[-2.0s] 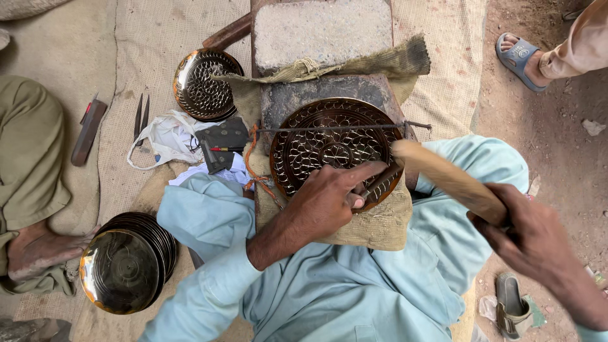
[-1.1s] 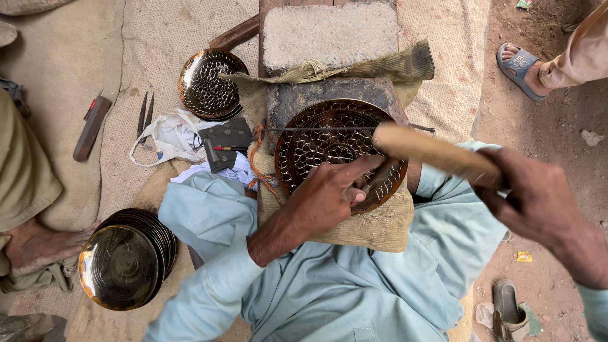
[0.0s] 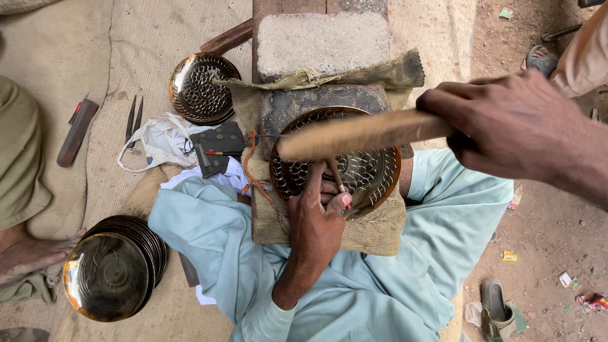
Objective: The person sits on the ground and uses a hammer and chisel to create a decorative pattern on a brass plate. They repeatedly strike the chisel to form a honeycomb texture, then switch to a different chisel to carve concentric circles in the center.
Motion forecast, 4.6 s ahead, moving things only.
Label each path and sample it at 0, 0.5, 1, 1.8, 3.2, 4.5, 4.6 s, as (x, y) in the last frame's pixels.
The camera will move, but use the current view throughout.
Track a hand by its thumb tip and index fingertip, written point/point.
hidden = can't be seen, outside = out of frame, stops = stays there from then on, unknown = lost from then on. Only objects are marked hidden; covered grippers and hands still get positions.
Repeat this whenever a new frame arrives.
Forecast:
wooden mallet stick: (371, 134) (442, 163) (484, 177) (408, 128) (478, 175) (373, 126) (363, 120)
small red-tipped chisel: (337, 178) (381, 176) (397, 187) (355, 168) (390, 185) (339, 173) (334, 171)
left hand: (346, 197)/(330, 160) (368, 195)/(385, 159) (379, 206)/(418, 170) (358, 189)/(356, 151) (369, 202)/(393, 171) (354, 187)/(336, 162) (356, 184)/(335, 168)
right hand: (459, 133)/(445, 110) (476, 195)/(484, 170) (481, 203)/(501, 188) (468, 163)/(462, 133) (467, 205)/(487, 190) (460, 128)/(437, 94) (448, 117)/(423, 83)

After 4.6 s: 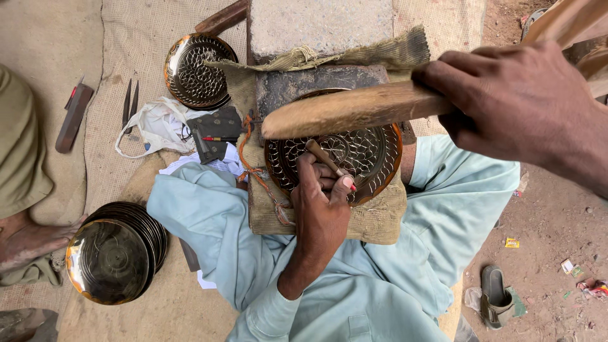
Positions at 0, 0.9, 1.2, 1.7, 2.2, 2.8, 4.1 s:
wooden mallet stick: (359, 109) (421, 126) (495, 123) (588, 126) (429, 127) (353, 105) (496, 162)
small red-tipped chisel: (329, 162) (366, 160) (385, 169) (402, 173) (367, 163) (333, 159) (409, 169)
left hand: (352, 176)/(329, 160) (367, 179)/(362, 139) (372, 190)/(387, 155) (381, 192)/(417, 152) (369, 179)/(370, 138) (354, 173)/(332, 159) (388, 186)/(425, 151)
right hand: (450, 106)/(424, 70) (487, 148)/(485, 117) (485, 180)/(499, 149) (502, 176)/(531, 164) (487, 143)/(490, 102) (446, 91)/(422, 63) (511, 188)/(532, 167)

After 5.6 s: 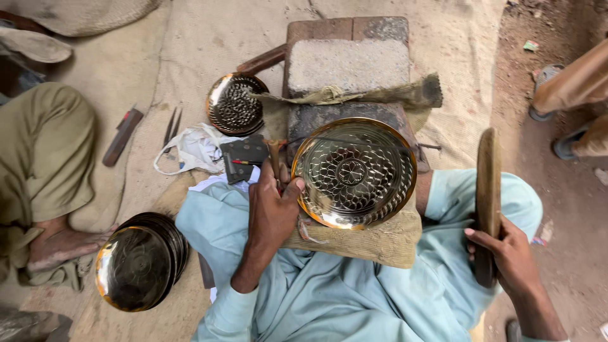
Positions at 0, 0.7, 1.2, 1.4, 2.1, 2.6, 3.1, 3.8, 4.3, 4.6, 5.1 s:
wooden mallet stick: (488, 204) (485, 202) (480, 196) (459, 190) (448, 229) (437, 265) stops
small red-tipped chisel: (276, 164) (152, 119) (105, 226) (117, 221) (173, 199) (229, 178) (270, 175) (283, 174) (285, 169) (298, 176) (288, 152)
brass plate with honeycomb pattern: (353, 174) (222, 125) (232, 102) stops
brass plate with flower outline: (133, 268) (133, 268) (133, 268) (124, 284) (69, 278) (317, 166) (353, 195) (357, 183) (357, 185) (358, 175) (359, 191)
thin black holding cord: (426, 146) (426, 146) (426, 146) (426, 146) (426, 146) (394, 122) (331, 119) (356, 118) (356, 120) (357, 114) (354, 131)
left hand: (299, 178)/(285, 173) (185, 128)/(172, 126) (123, 212)/(101, 213) (132, 243)/(90, 234) (153, 217)/(124, 213) (278, 190)/(251, 184) (306, 197)/(294, 177) (312, 192)/(297, 171) (309, 192)/(302, 161) (323, 198)/(312, 179) (315, 186)/(295, 133)
right hand: (468, 232)/(475, 226) (466, 229)/(473, 224) (462, 226)/(470, 220) (446, 217)/(452, 208) (405, 208)/(412, 188) (435, 175)/(440, 156) (384, 125)/(380, 98) (405, 157)/(405, 143) (405, 147)/(402, 134) (401, 129)/(394, 116) (402, 157)/(389, 122)

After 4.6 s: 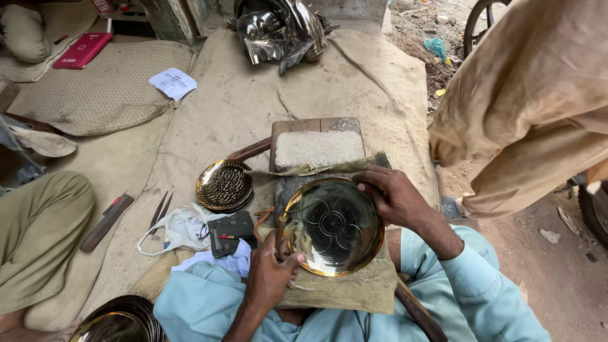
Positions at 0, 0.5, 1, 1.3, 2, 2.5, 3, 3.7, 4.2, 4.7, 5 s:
wooden mallet stick: (420, 312) (420, 312) (420, 312) (420, 312) (420, 312) (420, 312) (420, 312) (420, 312) (408, 301) (431, 262) (443, 261)
small red-tipped chisel: (281, 236) (273, 210) (236, 218) (233, 216) (227, 210) (224, 207) (234, 238) (274, 229) (259, 239) (319, 237) (350, 245)
brass plate with flower outline: (332, 226) (332, 233) (326, 235) (324, 237) (327, 240) (327, 239) (336, 244) (330, 246) (324, 237) stops
thin black holding cord: (328, 185) (325, 196) (324, 213) (321, 210) (316, 210) (315, 212) (325, 209) stops
left hand: (304, 254)/(294, 239) (296, 237)/(278, 196) (249, 244)/(240, 209) (268, 216)/(268, 218) (265, 201)/(268, 184) (245, 223)/(232, 217) (249, 259)/(248, 239) (278, 253)/(275, 240) (274, 262)/(267, 234) (320, 265)/(322, 239) (331, 260)/(351, 234)
right hand: (359, 187)/(353, 179) (363, 207)/(349, 181) (361, 214)/(349, 188) (359, 211)/(349, 192) (362, 213)/(353, 193) (369, 213)/(361, 193) (392, 268)/(392, 260) (371, 278)/(379, 283) (400, 294)/(403, 279) (425, 292)/(424, 283) (421, 300)/(434, 285)

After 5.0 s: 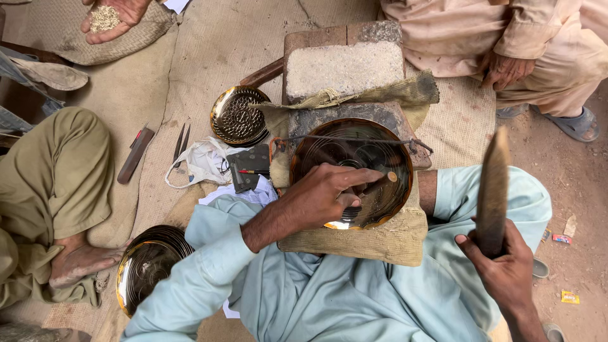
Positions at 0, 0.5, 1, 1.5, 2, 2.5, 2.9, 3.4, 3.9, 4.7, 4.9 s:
wooden mallet stick: (493, 198) (500, 196) (415, 163) (344, 133) (355, 130) (343, 124) (340, 117) (361, 129) (346, 129) (376, 100) (376, 112)
small red-tipped chisel: (380, 183) (385, 190) (346, 183) (319, 179) (317, 182) (320, 184) (327, 177) (332, 179) (321, 184) (335, 177) (340, 174)
left hand: (357, 200)/(382, 171) (360, 205)/(392, 180) (348, 197)/(359, 163) (337, 198)/(321, 177) (338, 190)/(320, 179) (336, 191)/(314, 175) (340, 194)/(323, 169) (343, 194)/(324, 164) (342, 194)/(320, 183) (349, 193)/(332, 167) (351, 194)/(336, 164)
right hand: (459, 238)/(477, 223) (466, 226)/(483, 212) (459, 185)/(461, 145) (428, 140)/(404, 104) (428, 135)/(417, 102) (401, 128)/(391, 98) (419, 126)/(412, 98) (435, 132)/(420, 107) (423, 131)/(408, 101) (452, 145)/(443, 116) (467, 143)/(457, 124)

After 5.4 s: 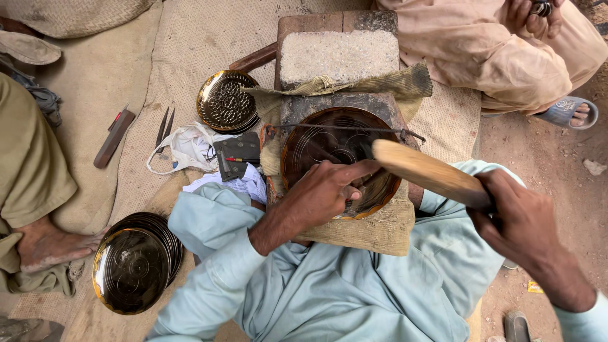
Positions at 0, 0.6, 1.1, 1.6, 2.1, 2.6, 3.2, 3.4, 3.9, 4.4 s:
wooden mallet stick: (437, 176) (447, 176) (466, 129) (450, 176) (454, 124) (357, 132) (326, 129) (336, 114) (396, 143) (438, 151)
small red-tipped chisel: (372, 179) (384, 179) (367, 166) (385, 187) (366, 161) (321, 170) (316, 165) (321, 160) (342, 167) (335, 139)
left hand: (359, 191)/(384, 160) (361, 196)/(388, 166) (352, 190)/(364, 156) (360, 194)/(397, 177) (347, 181)/(368, 148) (333, 179)/(314, 157) (333, 177)/(316, 159) (334, 179)/(321, 156) (348, 182)/(340, 150) (340, 164)/(346, 126)
right hand: (466, 203)/(475, 182) (466, 203)/(479, 181) (465, 182)/(472, 152) (459, 205)/(477, 188) (448, 169)/(459, 137) (421, 133)/(403, 101) (390, 139)/(365, 92) (408, 144)/(387, 93) (435, 174)/(429, 127) (458, 189)/(473, 154)

